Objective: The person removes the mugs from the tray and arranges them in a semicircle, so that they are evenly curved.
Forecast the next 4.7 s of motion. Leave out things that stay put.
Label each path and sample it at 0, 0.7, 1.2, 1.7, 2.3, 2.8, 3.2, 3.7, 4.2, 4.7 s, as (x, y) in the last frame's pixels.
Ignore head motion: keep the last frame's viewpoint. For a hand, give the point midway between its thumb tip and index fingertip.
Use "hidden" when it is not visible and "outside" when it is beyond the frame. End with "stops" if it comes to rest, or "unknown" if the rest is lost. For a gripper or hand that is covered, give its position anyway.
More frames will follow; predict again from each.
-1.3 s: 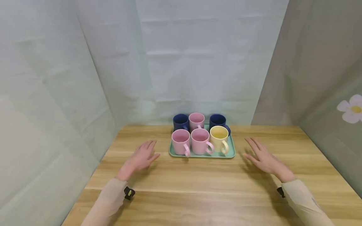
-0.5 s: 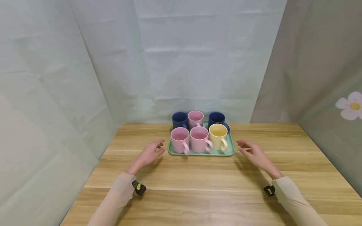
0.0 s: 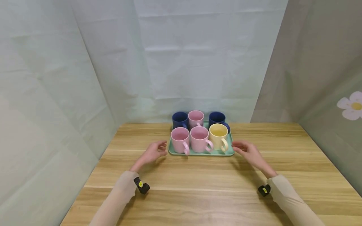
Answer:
yellow mug: (218, 136) (218, 136) (219, 136) (219, 137) (223, 136) (224, 136) (224, 136) (222, 137) (218, 141) (213, 146)
right hand: (227, 146) (219, 145) (217, 143) (220, 143) (226, 141) (228, 141) (230, 140) (229, 143) (226, 146) (222, 150)

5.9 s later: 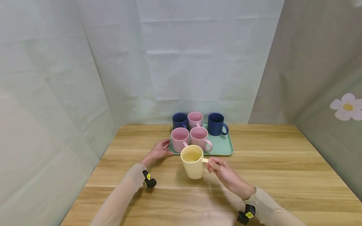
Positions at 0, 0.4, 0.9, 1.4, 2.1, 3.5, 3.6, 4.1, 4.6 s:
yellow mug: (193, 161) (187, 166) (181, 172) (175, 180) (167, 191) (157, 207) stops
right hand: (201, 164) (196, 168) (190, 173) (185, 181) (178, 190) (170, 209) stops

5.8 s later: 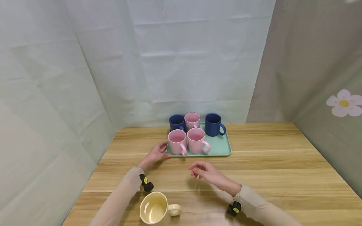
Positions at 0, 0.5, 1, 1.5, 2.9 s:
right hand: (185, 171) (190, 162) (194, 156) (200, 151) (198, 146)

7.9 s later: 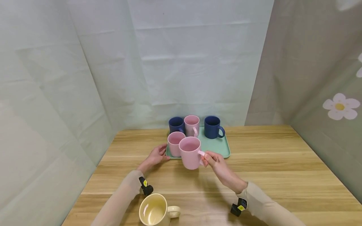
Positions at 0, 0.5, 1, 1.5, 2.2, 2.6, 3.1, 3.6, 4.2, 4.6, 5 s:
pink mug: (191, 153) (187, 158) (183, 163) (179, 170) (173, 182) (170, 184) stops
right hand: (197, 158) (195, 162) (191, 166) (188, 173) (182, 184) (179, 187) (178, 192) (177, 192) (182, 179) (182, 172) (182, 161)

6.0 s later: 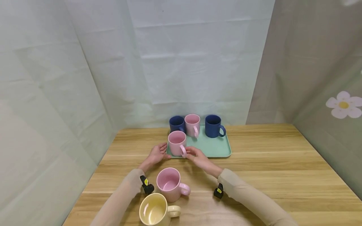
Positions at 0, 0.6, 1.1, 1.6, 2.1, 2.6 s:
right hand: (178, 153) (176, 153) (176, 151) (180, 150) (185, 145) (189, 145)

